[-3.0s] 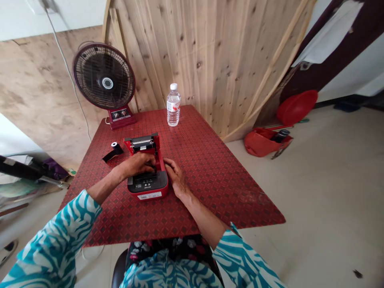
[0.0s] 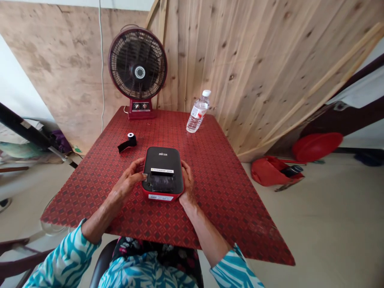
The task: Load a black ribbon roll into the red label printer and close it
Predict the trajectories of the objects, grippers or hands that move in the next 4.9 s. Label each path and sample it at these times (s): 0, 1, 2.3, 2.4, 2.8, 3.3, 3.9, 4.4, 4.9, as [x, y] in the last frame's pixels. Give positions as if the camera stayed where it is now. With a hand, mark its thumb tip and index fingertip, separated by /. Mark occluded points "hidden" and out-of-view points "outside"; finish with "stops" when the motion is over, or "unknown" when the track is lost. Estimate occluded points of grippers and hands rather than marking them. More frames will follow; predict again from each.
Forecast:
black ribbon roll with white core: hidden [164, 170] [146, 135] [145, 137] stops
black ribbon roll with white core: [131, 138] [131, 138] [131, 138] [131, 138] [131, 138] [131, 140] [162, 164] [160, 165] [163, 170]
left hand: [146, 175]/[148, 158] [161, 166]/[167, 166] [147, 138]/[148, 136] [149, 140]/[147, 138] [130, 135]/[131, 130] [134, 140]/[132, 138] [162, 169]/[165, 163] [163, 169]/[165, 166] [157, 180]/[160, 178]

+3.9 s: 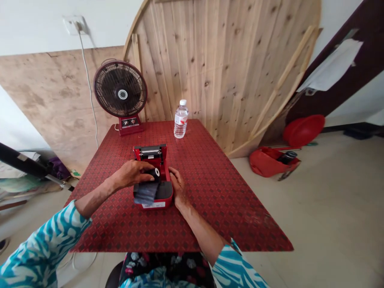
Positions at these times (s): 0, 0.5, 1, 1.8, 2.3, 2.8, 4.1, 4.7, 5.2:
left hand: [152, 178]/[155, 171] [155, 178]/[158, 174] [147, 189]/[151, 187] [150, 202]/[155, 198] [149, 206]/[151, 191] [142, 197]/[143, 181] [138, 186]/[140, 174] [146, 167]/[155, 166] [155, 175]/[158, 175]
right hand: [171, 173]/[167, 168] [171, 173]/[167, 167] [171, 173]/[167, 168] [172, 148]/[164, 147] [169, 170]/[166, 168] stops

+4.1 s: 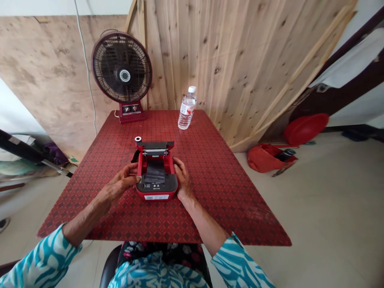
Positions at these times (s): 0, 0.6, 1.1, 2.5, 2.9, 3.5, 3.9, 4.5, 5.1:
black ribbon roll with white core: [138, 142] [138, 142] [138, 142] [138, 142] [137, 141] [142, 158] [157, 163] [157, 166] [157, 169]
black ribbon roll with white core: [155, 167] [156, 164] [156, 167] [131, 146] stops
left hand: [140, 177]/[142, 165] [149, 158]/[158, 157] [158, 166]/[160, 167] [133, 143]/[134, 142] [139, 143]/[140, 140] [142, 165]/[143, 157] [158, 168]/[158, 161] [160, 165]/[162, 165] [154, 187]/[158, 185]

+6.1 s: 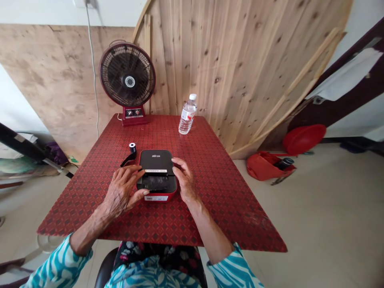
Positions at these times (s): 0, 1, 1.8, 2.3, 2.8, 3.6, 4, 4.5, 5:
black ribbon roll with white core: hidden hidden [156, 170] [156, 168] [145, 152] [139, 139] [139, 146] stops
black ribbon roll with white core: [133, 148] [133, 148] [133, 148] [133, 148] [133, 148] [133, 148] [133, 148] [121, 146] [155, 164]
left hand: [147, 190]/[146, 172] [141, 177]/[140, 166] [147, 170]/[150, 168] [156, 170]/[160, 169] [141, 158]/[147, 144] [145, 139]/[143, 139] [131, 148]/[132, 141] [123, 148]/[122, 147] [153, 170]/[155, 163]

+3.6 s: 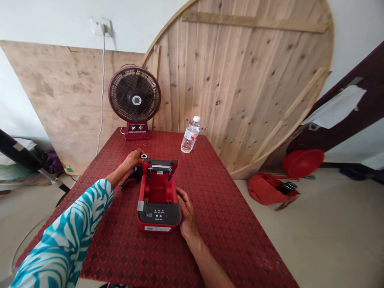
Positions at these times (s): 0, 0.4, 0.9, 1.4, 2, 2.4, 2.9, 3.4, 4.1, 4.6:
black ribbon roll with white core: [135, 166] [135, 166] [123, 164] [158, 187] [157, 189] [161, 195] [161, 197] hidden hidden hidden
left hand: [147, 155]/[145, 155] [132, 165]/[134, 157] [125, 166]/[123, 163] [154, 193]/[157, 185] [157, 190]/[161, 190] [153, 209]/[158, 204] [153, 223]/[158, 222] [151, 228]/[158, 222] [139, 209]/[145, 197] [142, 200]/[141, 182]
right hand: [178, 195]/[174, 188] [177, 195]/[174, 188] [177, 195]/[173, 188] [176, 194]/[172, 187] [177, 194]/[173, 186] [176, 194]/[173, 187] [179, 185]/[177, 176] [176, 186]/[173, 187] [174, 191]/[174, 180] [178, 193]/[174, 185]

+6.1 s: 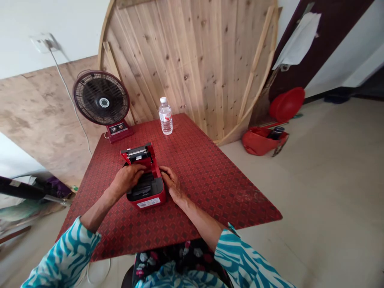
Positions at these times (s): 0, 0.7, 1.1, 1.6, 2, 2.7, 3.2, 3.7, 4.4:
red label printer with black lid: [144, 178] [144, 179] [148, 180] [153, 182] [153, 182] [147, 180] [145, 182] [146, 181] [144, 183]
black ribbon roll with white core: [128, 154] [128, 154] [128, 154] [128, 154] [127, 153] [123, 172] [144, 178] [139, 187] [135, 189]
black ribbon roll with white core: [145, 177] [144, 175] [107, 166] [122, 160] stops
left hand: [142, 171]/[147, 170] [143, 179]/[150, 173] [107, 170]/[109, 163] [122, 163]/[123, 158] [131, 157]/[133, 152] [129, 177]/[131, 168] [146, 179]/[149, 174] [144, 184]/[147, 178] [144, 200]/[150, 198]
right hand: [162, 172]/[157, 168] [162, 173]/[158, 169] [163, 173]/[160, 169] [165, 175]/[163, 172] [165, 174]/[163, 172] [162, 174]/[159, 170] [162, 175]/[158, 170] [162, 175]/[159, 171] [159, 156]/[158, 151]

